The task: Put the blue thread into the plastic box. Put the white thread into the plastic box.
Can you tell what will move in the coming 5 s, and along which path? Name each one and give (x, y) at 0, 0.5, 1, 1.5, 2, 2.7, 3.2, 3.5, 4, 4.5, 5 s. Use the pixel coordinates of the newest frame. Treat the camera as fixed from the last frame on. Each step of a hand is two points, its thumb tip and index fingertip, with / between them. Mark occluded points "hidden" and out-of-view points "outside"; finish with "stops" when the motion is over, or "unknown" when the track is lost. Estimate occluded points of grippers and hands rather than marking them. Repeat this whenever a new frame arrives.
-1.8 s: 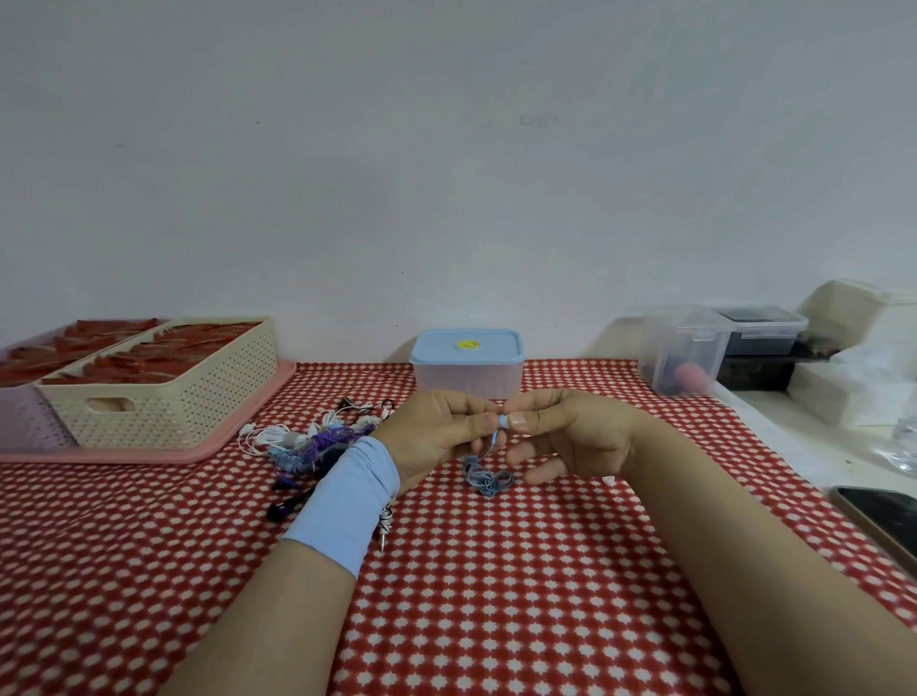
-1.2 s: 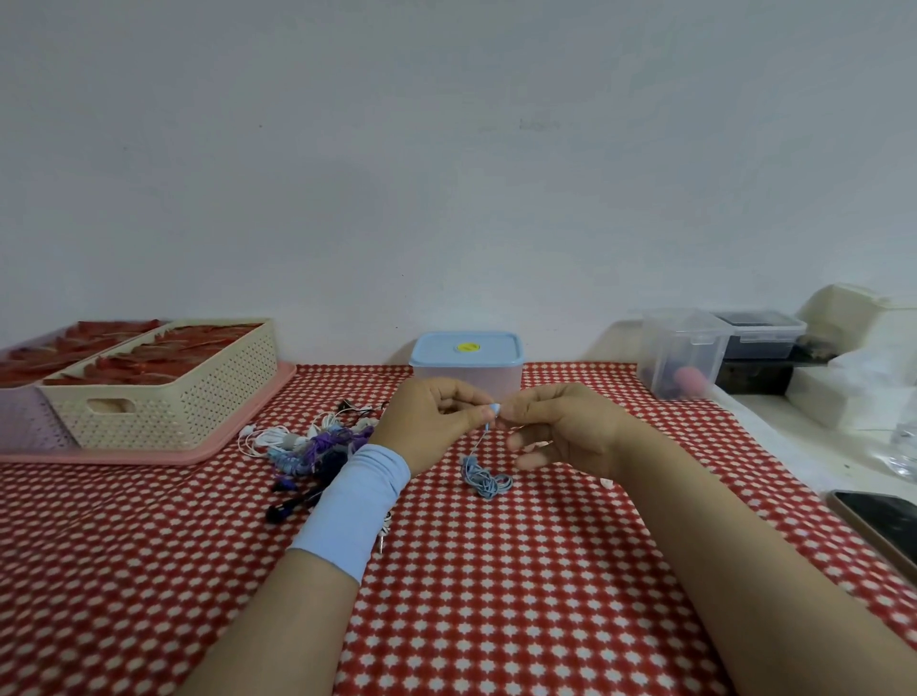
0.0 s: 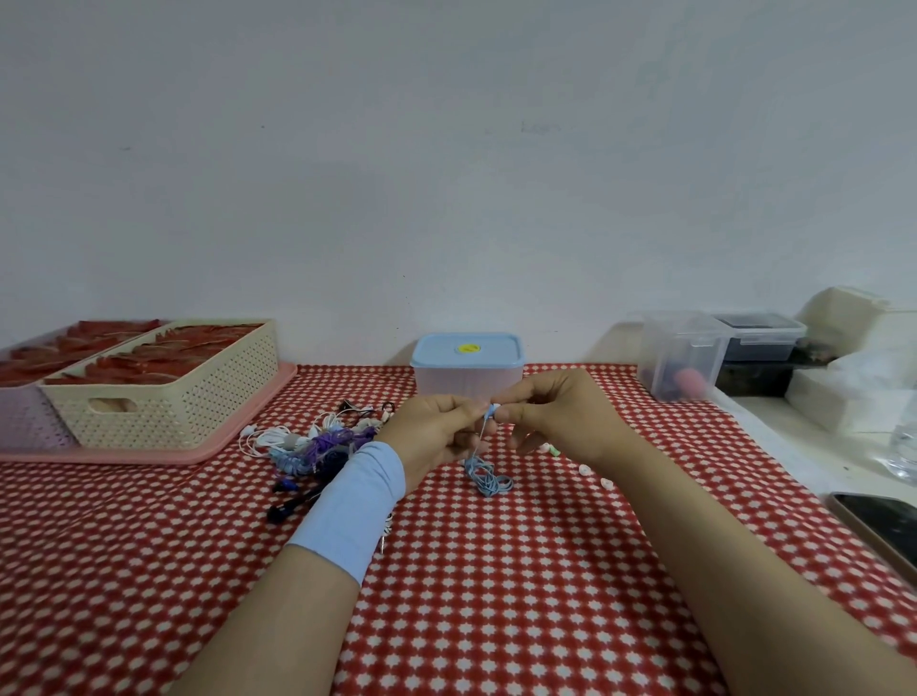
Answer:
blue lid with yellow sticker: (468, 349) (468, 349) (468, 349) (468, 349) (468, 349) (468, 349) (468, 349) (471, 347) (474, 316) (579, 353) (581, 389)
left hand: (484, 405)/(494, 416) (487, 413)/(486, 411) (486, 411)/(485, 405) (484, 408)/(495, 414) (481, 411)/(495, 415) (487, 416)/(481, 416) (430, 344)/(415, 342) (439, 344)/(437, 336) (442, 305)/(439, 308) (546, 382)/(532, 344) (553, 391)/(552, 375)
right hand: (499, 411)/(491, 406) (496, 416)/(492, 410) (498, 404)/(490, 399) (499, 402)/(487, 413) (494, 405)/(481, 409) (490, 412)/(484, 409) (493, 366)/(504, 339) (476, 371)/(491, 345) (480, 344)/(494, 324) (587, 382)/(597, 360) (590, 383)/(584, 368)

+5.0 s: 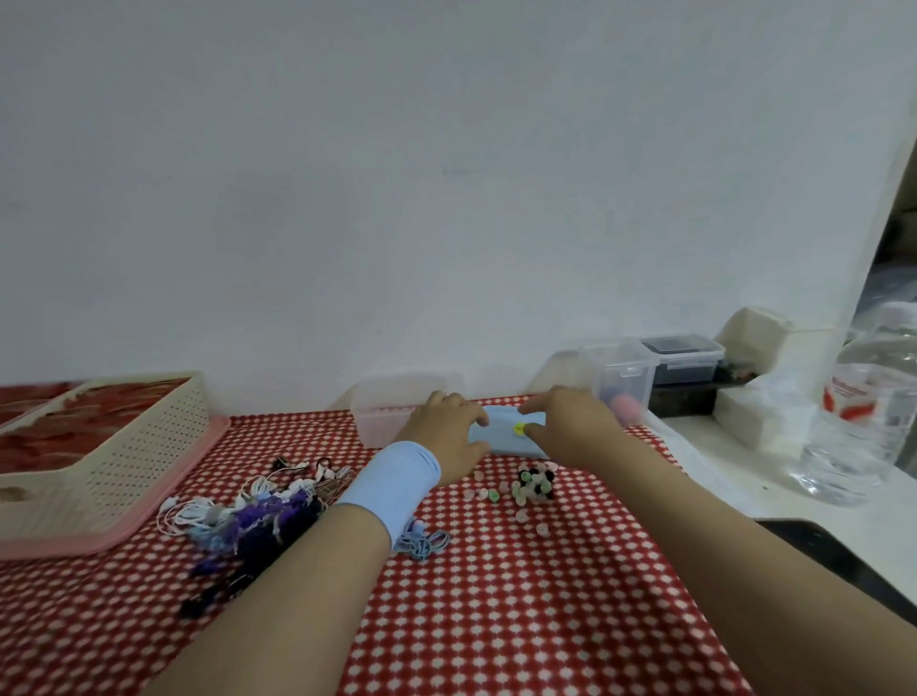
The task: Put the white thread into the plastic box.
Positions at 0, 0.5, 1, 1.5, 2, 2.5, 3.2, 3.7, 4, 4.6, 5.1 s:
light blue earphones: (420, 541) (413, 550) (415, 511) (414, 371) (394, 430) stops
white earphones: hidden hidden hidden hidden hidden hidden (258, 483) (267, 432) (321, 434) (409, 522) (409, 524)
left hand: (487, 436)/(488, 417) (419, 547)/(412, 518) (404, 508)/(407, 483) (388, 383)/(396, 374) (355, 408)/(367, 406) (297, 471)/(315, 451) (256, 445)/(271, 430) (266, 401)/(269, 385) (325, 392)/(328, 377) (424, 481)/(438, 470) (441, 498)/(444, 492)
right hand: (524, 424)/(520, 406) (424, 562)/(410, 508) (416, 541)/(420, 514) (423, 372)/(406, 359) (398, 374)/(378, 374) (342, 467)/(324, 463) (286, 449)/(271, 437) (258, 404)/(282, 405) (328, 406)/(333, 414) (455, 474)/(449, 476) (488, 496)/(477, 486)

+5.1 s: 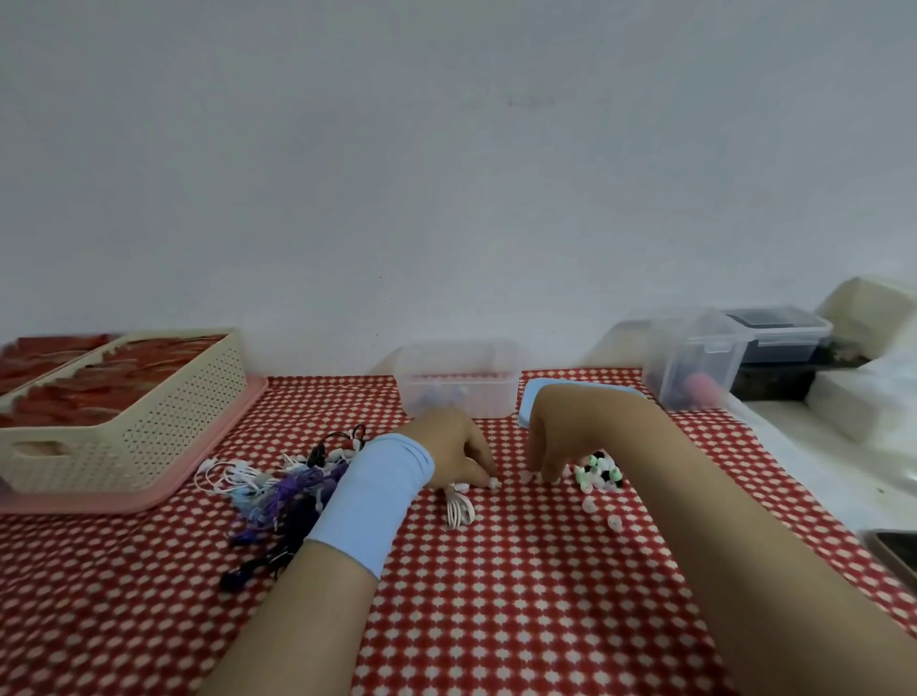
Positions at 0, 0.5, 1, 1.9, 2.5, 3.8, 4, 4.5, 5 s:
white earphones: (458, 504) (467, 488) (472, 493) (475, 506) (477, 510) (473, 510) (473, 511) (481, 522) (479, 522)
left hand: (495, 479)/(497, 471) (490, 418)/(498, 401) (486, 411)/(493, 396) (490, 435)/(501, 429) (493, 440)/(502, 431) (491, 444)/(494, 431) (489, 441)/(497, 434) (502, 452)/(508, 445) (490, 434)/(498, 433)
right hand: (547, 479)/(534, 467) (516, 418)/(514, 416) (504, 410)/(498, 412) (505, 431)/(488, 430) (503, 437)/(496, 426) (499, 447)/(498, 429) (501, 444)/(496, 434) (506, 453)/(495, 445) (501, 425)/(486, 431)

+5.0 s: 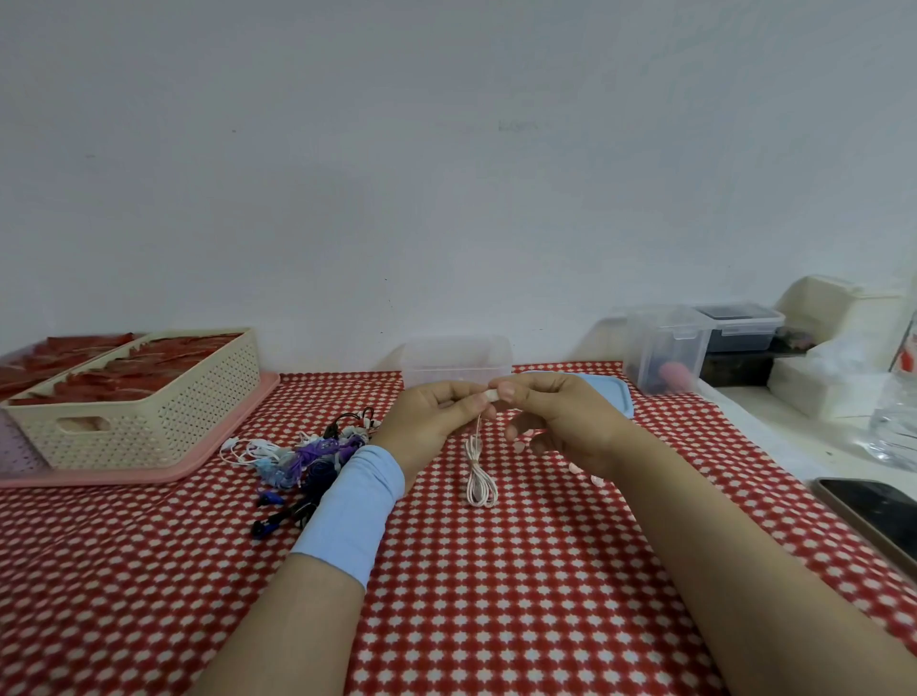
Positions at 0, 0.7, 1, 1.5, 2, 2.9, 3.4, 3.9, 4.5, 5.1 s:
translucent white ear tip: (575, 466) (575, 466) (572, 471) (502, 425) (497, 405) (494, 410) (495, 410) (491, 414) (493, 420) (492, 412)
left hand: (487, 399)/(494, 398) (464, 426)/(475, 424) (467, 443)/(472, 450) (481, 443)/(486, 441) (478, 410)/(481, 403) (494, 418)/(491, 401) (490, 420)/(489, 404) (485, 422)/(489, 407) (490, 425)/(491, 413) (483, 411)/(487, 414)
right hand: (496, 388)/(484, 396) (547, 441)/(544, 442) (561, 472)/(555, 464) (506, 429)/(500, 435) (503, 407)/(496, 406) (500, 408)/(488, 406) (499, 407)/(490, 409) (496, 411)/(486, 413) (498, 417)/(493, 409) (494, 419)/(487, 412)

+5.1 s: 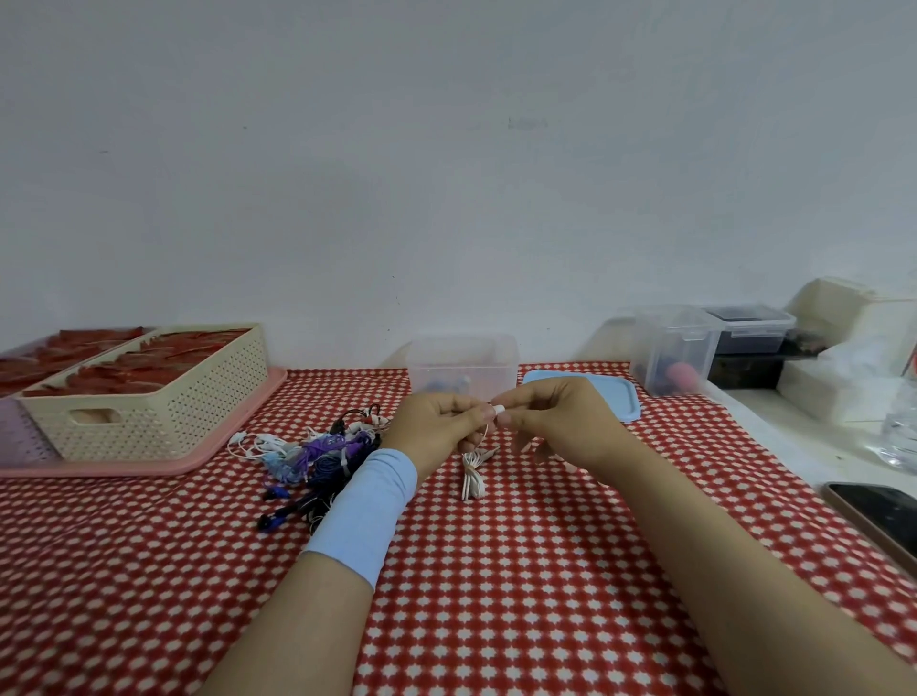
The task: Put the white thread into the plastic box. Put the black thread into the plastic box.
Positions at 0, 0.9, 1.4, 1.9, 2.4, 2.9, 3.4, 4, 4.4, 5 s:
white earphones: (474, 472) (477, 475) (480, 475) (477, 471) (468, 473) (459, 364) (458, 336) hidden hidden hidden
translucent white ear tip: (499, 410) (502, 411) (491, 403) (481, 395) hidden hidden hidden hidden hidden hidden
left hand: (490, 410)/(493, 412) (495, 415)/(505, 414) (495, 410)/(506, 409) (480, 404)/(474, 384) (455, 415)/(449, 407) (435, 352)/(440, 341) (448, 335)/(453, 333) (418, 343)/(439, 346) (368, 404)/(378, 396) (320, 415)/(340, 412)
right hand: (500, 417)/(494, 410) (503, 410)/(488, 412) (502, 406)/(490, 410) (511, 412)/(503, 402) (472, 465)/(456, 436) (475, 358)/(478, 358) (471, 327)/(479, 333) (456, 330)/(447, 335) (410, 401)/(392, 401) (362, 407)/(358, 406)

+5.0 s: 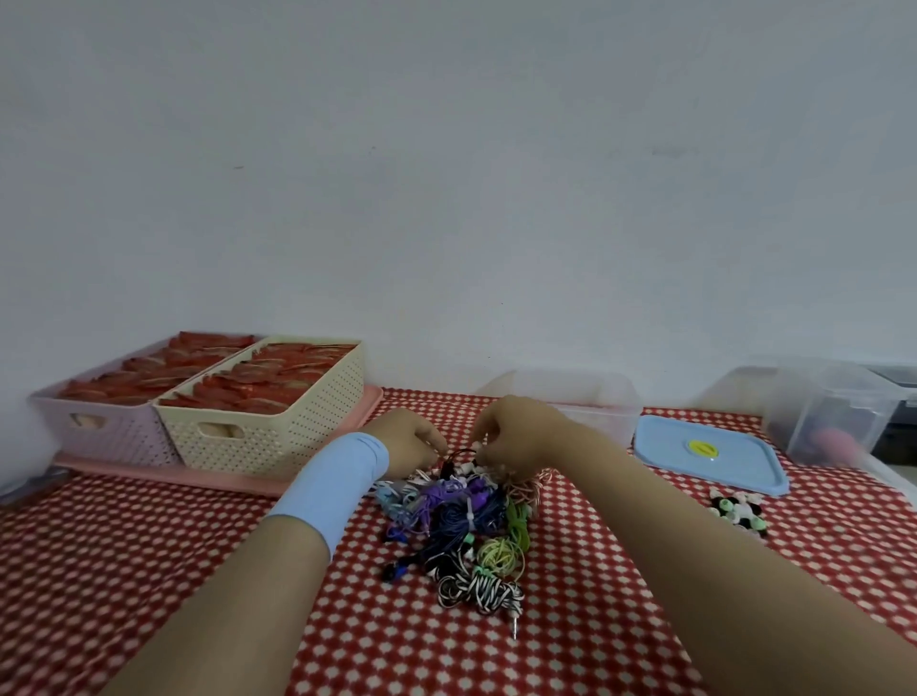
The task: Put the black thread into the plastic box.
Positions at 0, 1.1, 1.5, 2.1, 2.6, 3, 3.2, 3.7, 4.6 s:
black earphones: (451, 469) (465, 422) (457, 409) (441, 405) (525, 397) (650, 475) (649, 507) (653, 515) (650, 506)
left hand: (432, 451)/(450, 449) (460, 401)/(472, 402) (445, 390)/(457, 387) (416, 428)/(443, 383) (528, 382)/(534, 386) (662, 480)/(655, 481) (632, 499)/(620, 504) (657, 519)/(667, 506) (643, 495)/(649, 473)
right hand: (476, 447)/(469, 444) (475, 423)/(470, 418) (478, 428)/(459, 425) (465, 404)/(460, 404) (541, 372)/(536, 377) (660, 442)/(664, 459) (658, 472)/(664, 483) (728, 480)/(702, 478) (676, 486)/(665, 476)

